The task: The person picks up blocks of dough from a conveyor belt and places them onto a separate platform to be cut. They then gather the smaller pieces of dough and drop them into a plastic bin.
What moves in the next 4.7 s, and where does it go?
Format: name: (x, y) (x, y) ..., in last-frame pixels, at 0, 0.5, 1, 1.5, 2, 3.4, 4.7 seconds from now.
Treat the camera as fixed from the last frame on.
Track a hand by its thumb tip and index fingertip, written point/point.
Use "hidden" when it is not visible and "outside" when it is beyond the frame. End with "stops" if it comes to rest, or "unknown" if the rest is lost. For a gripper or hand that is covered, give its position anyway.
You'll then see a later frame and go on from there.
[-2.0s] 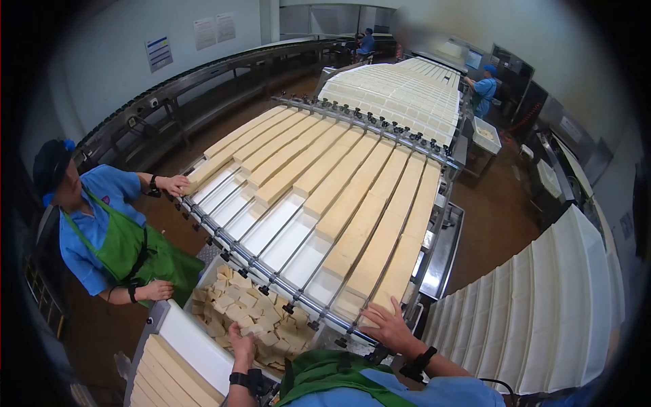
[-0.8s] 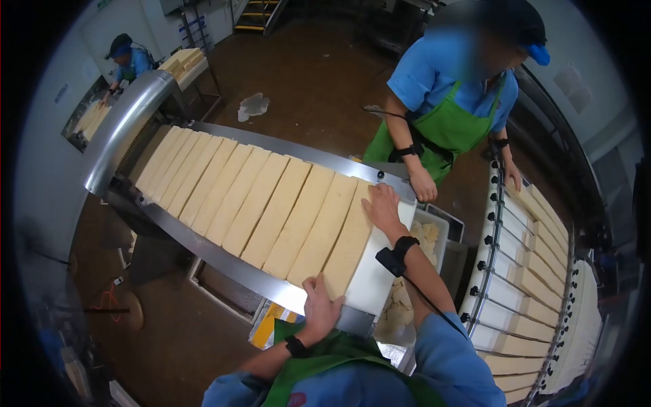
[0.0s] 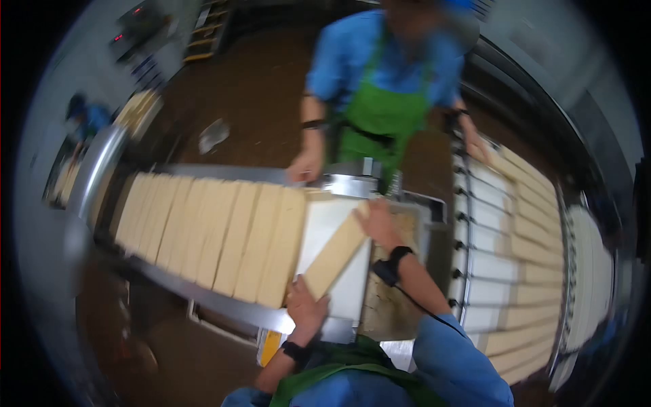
long pale dough block: (336, 254) (438, 262) (493, 265) (503, 265) (512, 271) stops
long pale dough block: (258, 242) (258, 242) (258, 242) (258, 242) (258, 242) (316, 252) (506, 293)
left hand: (328, 299)/(299, 277) (389, 286)/(392, 260) (483, 271)/(492, 245) (477, 263)/(477, 246) (346, 275)/(340, 260) (298, 291)/(273, 265) (478, 290)/(485, 273)
right hand: (353, 213)/(366, 204) (471, 250)/(486, 245) (508, 264)/(514, 268) (480, 265)/(495, 252) (454, 249)/(468, 233) (345, 221)/(358, 214) (482, 291)/(498, 278)

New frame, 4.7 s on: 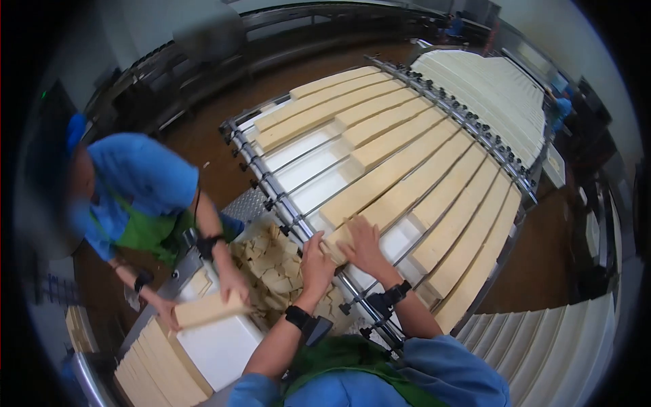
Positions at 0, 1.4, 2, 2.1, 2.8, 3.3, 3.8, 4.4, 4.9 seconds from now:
long pale dough block: (179, 364) (183, 355) (195, 341) (203, 338) (320, 291) (385, 259) (405, 246) (406, 250) (398, 255)
left hand: (329, 253)/(320, 233) (209, 385)/(193, 392) (211, 375)/(191, 376) (216, 372)/(193, 368) (289, 327)/(270, 304) (353, 282)/(345, 260) (345, 284)/(356, 258) (276, 329)/(271, 316) (275, 354)/(269, 344)
right hand: (340, 245)/(347, 219) (163, 332)/(155, 324) (179, 310)/(180, 293) (190, 304)/(195, 288) (364, 251)/(377, 241) (403, 226)/(418, 216) (351, 286)/(359, 261) (348, 287)/(345, 281) (350, 286)/(345, 281)

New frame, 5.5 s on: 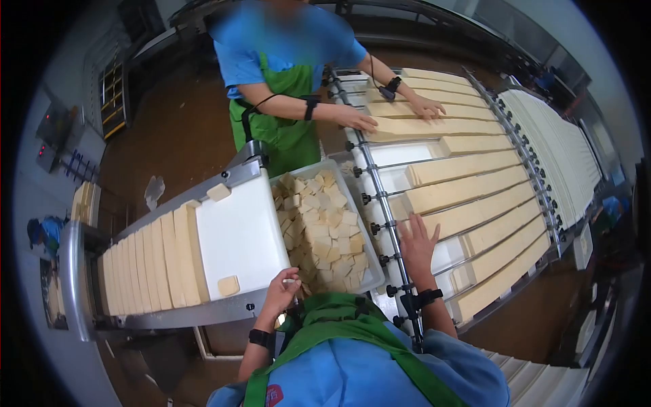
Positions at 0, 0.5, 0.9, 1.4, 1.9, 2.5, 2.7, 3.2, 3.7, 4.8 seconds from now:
long pale dough block: (450, 220) (434, 225) (434, 225) hidden hidden hidden hidden hidden hidden hidden
long pale dough block: (190, 254) (190, 254) (190, 250) (197, 255) (208, 257) (263, 239) (329, 226) (422, 267) (434, 263) (455, 256)
left hand: (300, 283)/(298, 269) (214, 298)/(195, 301) (209, 289)/(186, 291) (212, 287)/(189, 288) (217, 284)/(193, 281) (248, 273)/(229, 254) (288, 253)/(275, 227) (391, 297)/(395, 261) (408, 289)/(411, 259) (389, 271)/(414, 248)
right hand: (403, 238)/(399, 223) (323, 231)/(317, 213) (194, 228)/(188, 212) (187, 219)/(186, 207) (200, 212)/(199, 193) (286, 213)/(301, 197) (370, 212)/(389, 201) (457, 240)/(465, 240) (459, 242)/(475, 239) (404, 280)/(412, 263)

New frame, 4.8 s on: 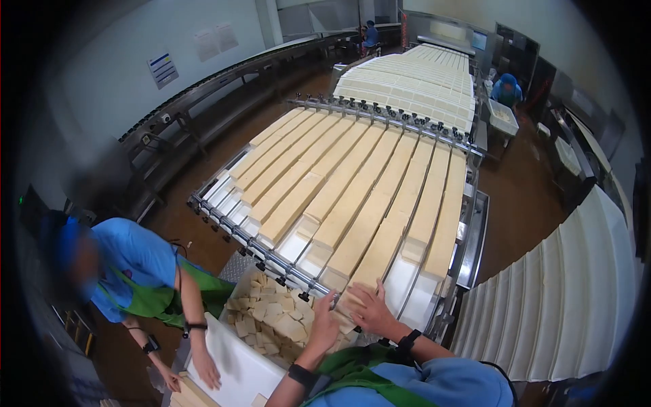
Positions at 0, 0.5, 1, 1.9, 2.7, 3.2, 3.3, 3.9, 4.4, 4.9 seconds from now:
left hand: (331, 321)/(332, 292) (286, 348)/(279, 337) (301, 364)/(298, 358) (302, 368)/(300, 363) (302, 369)/(300, 363) (303, 369)/(301, 363) stops

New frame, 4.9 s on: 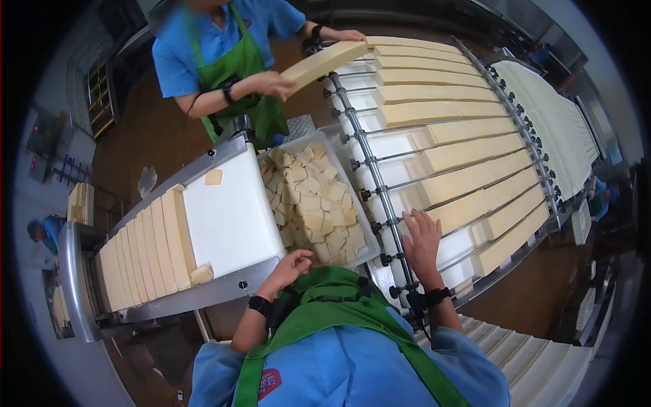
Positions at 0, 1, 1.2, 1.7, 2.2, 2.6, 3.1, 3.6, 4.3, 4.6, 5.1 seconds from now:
long pale dough block: (179, 239) (165, 237) (166, 234) (169, 239) (200, 216) (236, 210) (448, 252) (455, 261) (474, 251) stops
left hand: (309, 262)/(311, 255) (196, 274)/(179, 280) (197, 272)/(177, 275) (198, 268)/(177, 271) (209, 255)/(188, 240) (229, 248)/(208, 227) (392, 279)/(398, 245) (416, 278)/(419, 251) (429, 269)/(431, 247) stops
right hand: (406, 237)/(404, 215) (214, 214)/(207, 202) (178, 205)/(174, 192) (173, 204)/(172, 191) (227, 180)/(239, 166) (266, 188)/(285, 173) (481, 231)/(486, 229) (468, 226)/(479, 232) (484, 233)/(497, 233) (485, 227)/(492, 234) (486, 227)/(495, 233)

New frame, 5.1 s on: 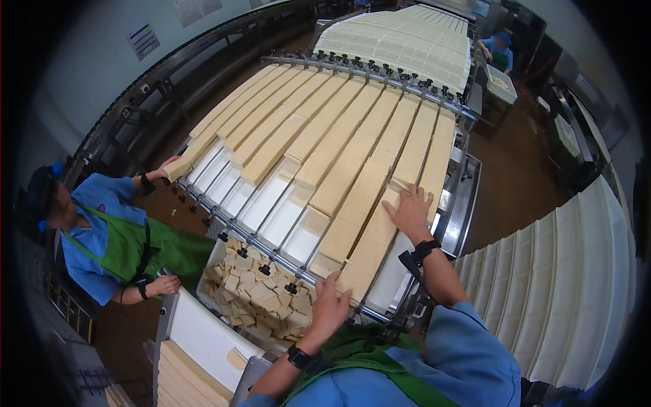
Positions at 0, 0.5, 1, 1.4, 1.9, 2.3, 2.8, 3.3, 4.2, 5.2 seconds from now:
long pale dough block: (371, 247) (372, 247) (366, 260) (367, 259) (373, 248) (378, 237) (383, 223) (377, 221) hidden hidden
long pale dough block: (196, 372) (196, 372) (196, 372) (196, 372) (196, 372) (196, 372) (196, 372) (196, 372) (186, 365) (198, 338)
left hand: (349, 292)/(337, 272) (351, 290)/(339, 271) (340, 301)/(331, 281) (341, 300)/(333, 280) (346, 295)/(336, 275) (353, 284)/(344, 264) (350, 283)/(346, 248) (258, 320)/(236, 306) (230, 376)/(214, 386) (234, 362)/(212, 369)
right hand: (386, 201)/(402, 196) (386, 202)/(401, 198) (374, 209)/(390, 205) (377, 204)/(395, 194) (402, 194)/(401, 191) (411, 192)/(407, 190) (372, 261)/(372, 238) (353, 273)/(353, 243) (174, 338)/(164, 330) (185, 310)/(186, 295)

